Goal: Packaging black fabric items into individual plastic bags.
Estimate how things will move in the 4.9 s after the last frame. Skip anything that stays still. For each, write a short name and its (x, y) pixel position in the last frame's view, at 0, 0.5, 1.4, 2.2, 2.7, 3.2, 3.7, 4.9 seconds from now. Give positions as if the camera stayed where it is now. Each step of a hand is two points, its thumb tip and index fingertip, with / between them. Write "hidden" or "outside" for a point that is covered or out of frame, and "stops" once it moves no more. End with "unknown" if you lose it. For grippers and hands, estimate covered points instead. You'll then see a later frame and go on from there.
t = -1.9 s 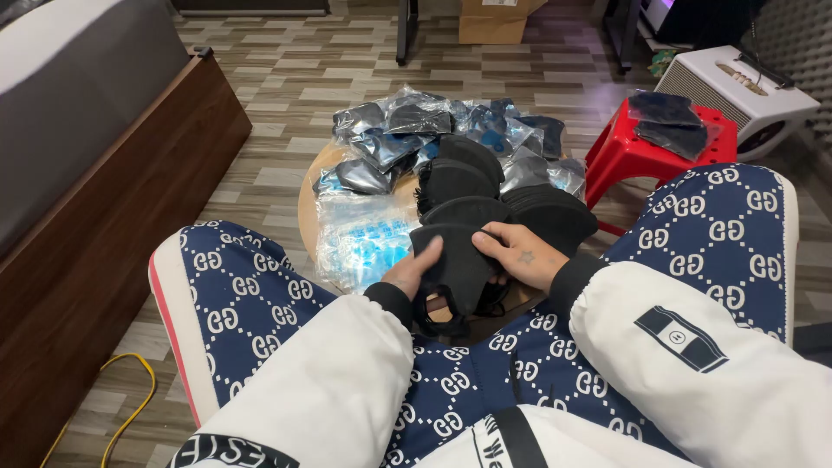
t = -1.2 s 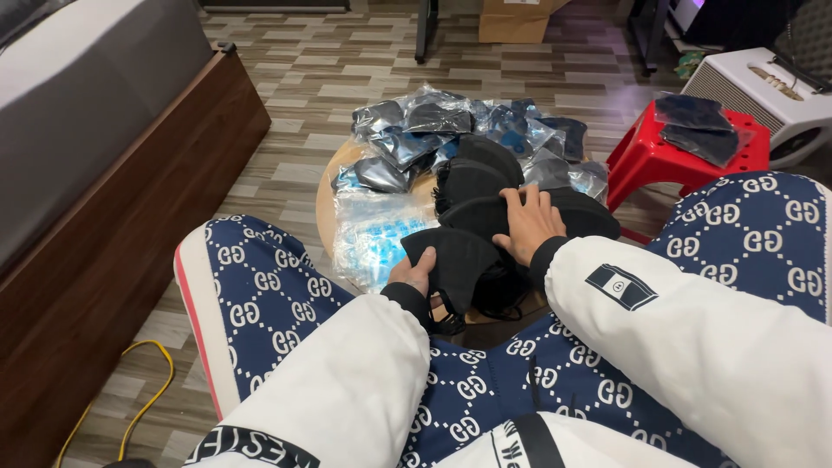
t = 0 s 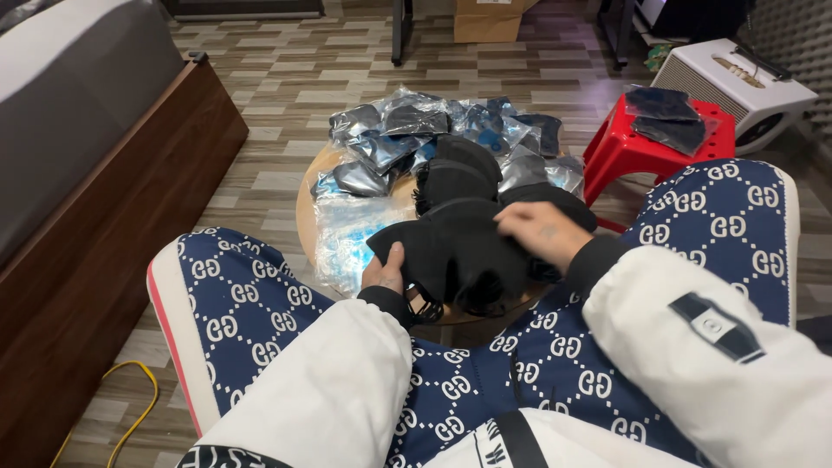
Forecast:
stack of black fabric masks: (416, 256) (448, 265) (450, 264) (435, 268) (435, 266) (430, 267) (430, 258) (455, 264)
left hand: (399, 242)/(391, 248) (429, 234)/(427, 241) (412, 214)/(440, 210) (412, 248)/(398, 257) (416, 245)/(399, 256) (410, 247)/(396, 258) (410, 242)/(400, 249) (442, 220)/(435, 236)
right hand: (496, 226)/(491, 221) (481, 247)/(485, 245) (474, 241)/(465, 258) (483, 234)/(490, 213) (491, 224)/(502, 200) (515, 204)/(506, 196) (491, 232)/(480, 232) (478, 236)/(473, 244)

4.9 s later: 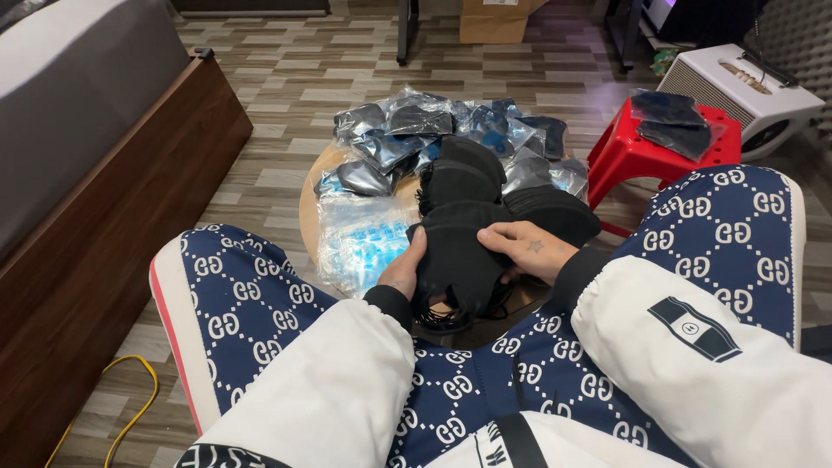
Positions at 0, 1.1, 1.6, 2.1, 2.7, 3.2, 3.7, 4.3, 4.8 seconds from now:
stack of black fabric masks: (456, 263) (434, 263) (438, 261) (418, 258) (451, 260) (455, 263) (453, 260) (470, 256) (487, 226)
left hand: (443, 218)/(436, 234) (408, 245)/(395, 253) (419, 242)/(402, 250) (396, 242)/(383, 252) (429, 243)/(421, 245) (433, 232)/(421, 246) (406, 212)/(426, 202) (440, 247)/(432, 240) (394, 245)/(383, 243)
right hand: (479, 234)/(474, 243) (488, 228)/(490, 224) (491, 236)/(499, 202) (516, 205)/(516, 195) (487, 243)/(495, 236) (486, 246)/(494, 236) (480, 237)/(468, 248) (489, 220)/(489, 221) (493, 216)/(507, 210)

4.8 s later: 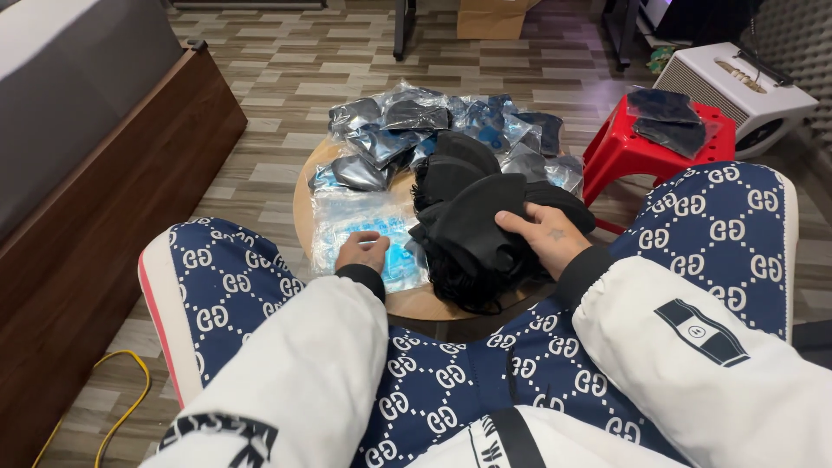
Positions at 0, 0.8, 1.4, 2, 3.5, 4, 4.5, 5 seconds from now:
stack of black fabric masks: (482, 224) (478, 225) (478, 227) (477, 225) (473, 229) (470, 230) (434, 250) (433, 201)
clear plastic bag: (367, 241) (367, 241) (367, 241) (367, 241) (376, 257) (378, 259) (367, 241) (369, 241)
left hand: (390, 241)/(378, 239) (358, 235)/(341, 242) (350, 237)/(347, 241) (365, 224)/(348, 224) (359, 220)/(352, 221) (360, 220)/(356, 221) (338, 212)/(341, 229) (319, 212)/(343, 240)
right hand: (488, 213)/(503, 208) (495, 221)/(500, 219) (490, 222)/(498, 222) (491, 221)/(496, 228) (487, 225)/(492, 230) (485, 228)/(489, 231) (441, 244)/(458, 236) (441, 195)/(454, 191)

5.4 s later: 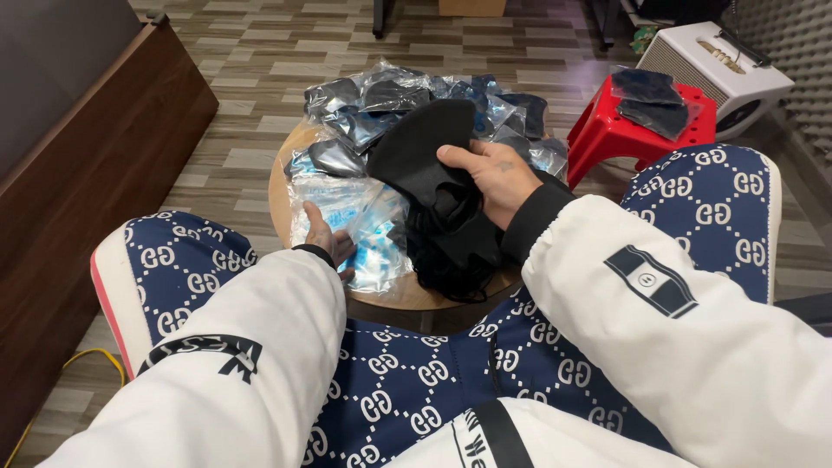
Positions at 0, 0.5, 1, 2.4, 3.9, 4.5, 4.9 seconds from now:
stack of black fabric masks: (422, 153) (453, 150) (467, 191) (491, 158) (452, 194) (449, 209) (424, 192)
clear plastic bag: (354, 224) (369, 168) (396, 171) (433, 233) (445, 230) (443, 212) (431, 185)
left hand: (301, 197)/(350, 227) (292, 148)/(364, 170) (308, 129)/(353, 127) (419, 203)/(413, 195) (448, 196)/(443, 175) (421, 207)/(408, 191) (397, 184)/(374, 175)
right hand: (434, 149)/(444, 146) (466, 144)/(472, 134) (485, 183)/(481, 186) (500, 158)/(503, 147) (469, 214)/(456, 207) (472, 210)/(472, 216) (492, 154)/(488, 159)

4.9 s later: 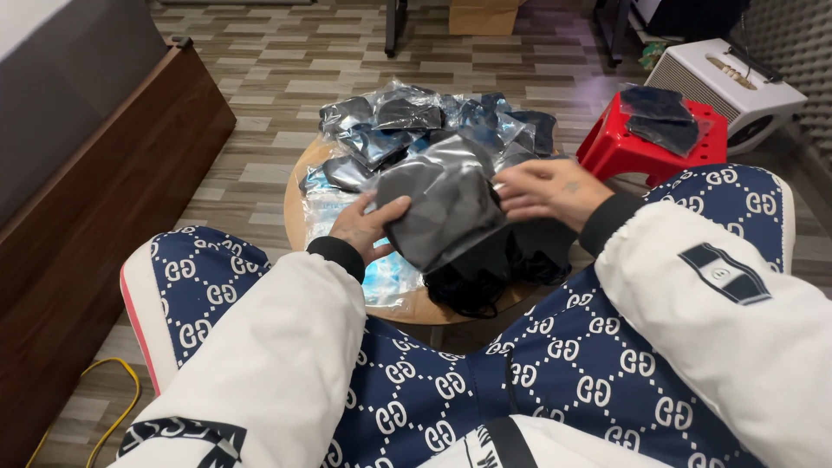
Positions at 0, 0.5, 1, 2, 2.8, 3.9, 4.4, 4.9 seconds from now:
stack of black fabric masks: (435, 208) (438, 186) (512, 155) hidden hidden hidden hidden hidden
clear plastic bag: (442, 202) (438, 177) (512, 143) hidden hidden hidden hidden hidden
left hand: (409, 200)/(387, 192) (410, 194)/(406, 195) (435, 219)/(443, 218) (387, 219)/(383, 220) (386, 224)/(383, 224) (388, 236)/(382, 237) (388, 242)/(383, 241) (391, 286)/(373, 276)
right hand: (501, 172)/(498, 176) (458, 226)/(459, 232) (580, 149)/(576, 137) (677, 137)/(685, 132) unknown

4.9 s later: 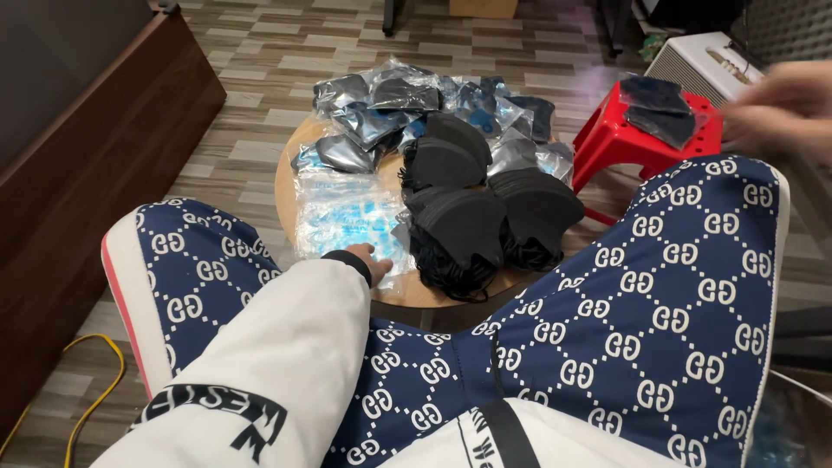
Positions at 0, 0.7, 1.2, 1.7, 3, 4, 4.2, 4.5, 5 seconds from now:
small stack of black fabric masks: (541, 204) (541, 204) (475, 214) (428, 245) (403, 253) (434, 256) (439, 254) (438, 255) (444, 251)
left hand: (387, 264)/(369, 254) (394, 244)/(381, 229) (394, 231)/(393, 224) (432, 215)/(423, 222) (398, 238)/(383, 241) (428, 231)/(424, 235) (411, 209)/(412, 241) (421, 218)/(409, 235) (400, 200)/(418, 196)
right hand: (700, 126)/(695, 116) (484, 229)/(488, 192) (496, 196)/(501, 185) (457, 227)/(454, 218) (481, 202)/(489, 187) (459, 235)/(457, 227) (465, 237)/(468, 231) (464, 235)/(465, 229) (464, 229)/(453, 233)

